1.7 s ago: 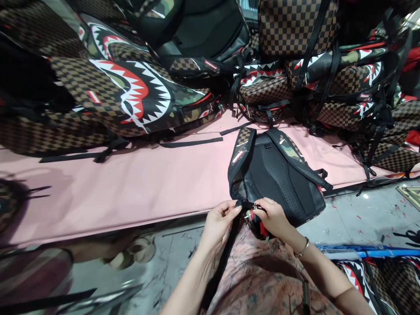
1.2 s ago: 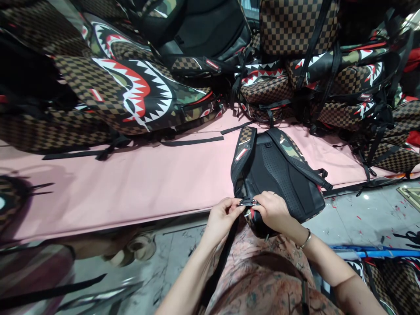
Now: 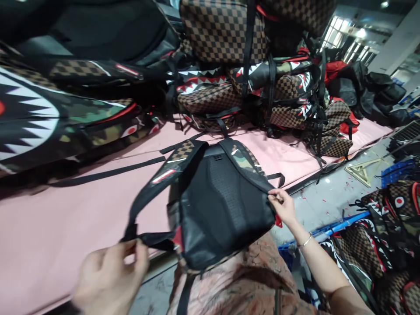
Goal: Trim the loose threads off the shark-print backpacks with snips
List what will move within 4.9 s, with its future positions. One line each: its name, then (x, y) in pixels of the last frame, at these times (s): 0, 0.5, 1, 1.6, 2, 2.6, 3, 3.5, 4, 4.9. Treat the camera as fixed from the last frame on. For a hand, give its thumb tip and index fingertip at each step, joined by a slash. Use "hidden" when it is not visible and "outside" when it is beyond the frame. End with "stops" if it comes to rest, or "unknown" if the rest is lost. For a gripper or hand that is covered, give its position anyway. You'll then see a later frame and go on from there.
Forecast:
checkered camo backpack with black padded back: (220, 203) (189, 216) (174, 227) (178, 227) stops
black thread snips with red tie: (277, 197) (256, 229) (244, 230) (255, 234) (249, 239) (248, 242) (259, 230) (232, 252) (240, 233) (228, 236)
left hand: (141, 242)/(134, 249) (185, 245)/(185, 237) (222, 247)/(220, 239) (220, 253)/(223, 252) (223, 253)/(225, 259) (218, 249)/(219, 241) (227, 247)/(222, 241) (207, 234)/(206, 244) (204, 233)/(199, 239) (209, 232)/(204, 239)
right hand: (268, 199)/(267, 197) (249, 249)/(249, 232) (225, 257)/(232, 241) (257, 237)/(251, 233) (255, 238)/(249, 239) (249, 240)/(246, 240) (251, 244)/(247, 230) (230, 252)/(233, 256) (240, 239)/(237, 231) (232, 237)/(229, 232)

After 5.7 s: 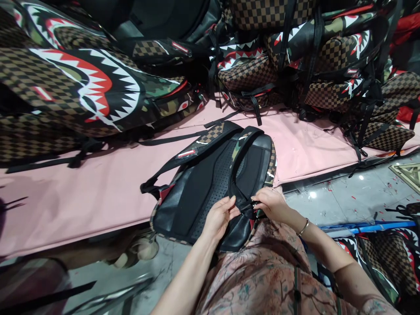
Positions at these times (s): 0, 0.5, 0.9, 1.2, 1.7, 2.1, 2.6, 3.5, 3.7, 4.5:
black thread snips with red tie: (253, 203) (260, 206) (247, 211) (246, 218) (247, 228) (248, 232) (245, 238) (259, 212) (255, 219) (250, 216)
left hand: (239, 198)/(235, 203) (232, 195)/(230, 199) (226, 197)/(221, 204) (235, 218)/(234, 215) (239, 217)/(238, 220) (233, 216)/(236, 221) (239, 221)/(237, 225) (245, 209)/(229, 219) (246, 206)/(231, 218) (248, 205)/(233, 217)
right hand: (254, 206)/(252, 202) (255, 210)/(252, 201) (240, 219)/(239, 217) (239, 222)/(239, 219) (246, 229)/(242, 229) (244, 227)/(239, 230) (240, 231)/(238, 232) (260, 219)/(257, 210) (262, 223)/(256, 215) (259, 224)/(250, 214)

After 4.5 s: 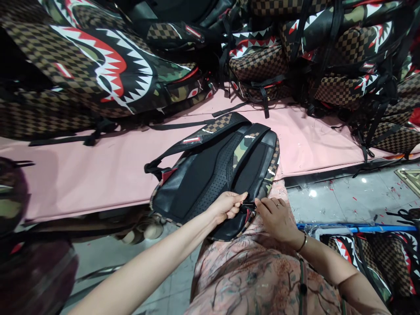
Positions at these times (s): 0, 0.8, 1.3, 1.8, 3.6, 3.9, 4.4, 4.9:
black thread snips with red tie: (252, 203) (264, 208) (263, 208) (267, 205) (270, 187) (270, 186) (252, 197) (263, 185)
left hand: (251, 192)/(236, 203) (243, 188)/(241, 203) (243, 190)/(241, 203) (250, 207)/(247, 208) (129, 191)/(153, 181) (223, 192)/(224, 195) (240, 202)/(244, 207) (243, 204)/(243, 212)
right hand: (260, 212)/(253, 202) (262, 209)/(258, 206) (260, 209)/(257, 208) (263, 207)/(261, 208) (257, 194)/(266, 199) (270, 190)/(266, 193) (254, 202)/(249, 195) (253, 194)/(252, 189)

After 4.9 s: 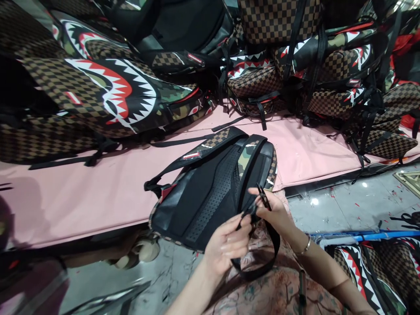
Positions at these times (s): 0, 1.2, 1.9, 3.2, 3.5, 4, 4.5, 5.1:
checkered camo backpack with black padded back: (215, 187) (219, 189) (224, 188) (221, 187) (222, 187) (221, 187) (221, 188) (218, 190)
black thread snips with red tie: (264, 198) (259, 210) hidden (256, 220) (268, 211) (261, 218) (268, 209) (264, 212)
left hand: (245, 219)/(246, 227) (248, 216)/(251, 214) (257, 222)/(256, 211) (252, 218)/(255, 216) (248, 216)/(250, 219) (246, 216)/(247, 220) (228, 207)/(229, 205) (251, 210)/(240, 214)

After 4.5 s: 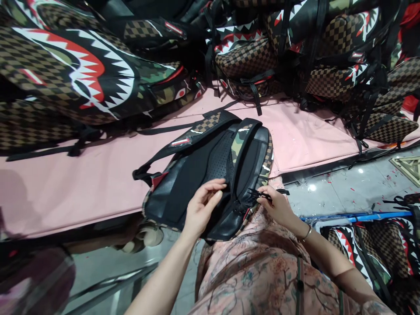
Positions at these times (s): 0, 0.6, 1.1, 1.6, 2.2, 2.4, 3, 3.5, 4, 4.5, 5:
black thread snips with red tie: (262, 195) (259, 198) (266, 194) (274, 179) (259, 195) (260, 197) (255, 204) (250, 211) (251, 205) (240, 195) (245, 191)
left hand: (220, 194)/(221, 192) (243, 197)/(233, 200) (251, 182)/(244, 187) (245, 184)/(239, 190) (240, 204)/(240, 202) (237, 202)/(239, 204) (237, 199)/(237, 205) (240, 192)/(232, 201) (229, 187)/(226, 195) stops
right hand: (257, 201)/(255, 193) (251, 200)/(248, 202) (256, 196)/(254, 188) (261, 185)/(262, 190) (247, 200)/(248, 199) (255, 200)/(253, 194) (259, 205)/(257, 207) (241, 213)/(244, 210) (249, 211)/(247, 199) (241, 197)/(243, 193) (247, 190)/(247, 191)

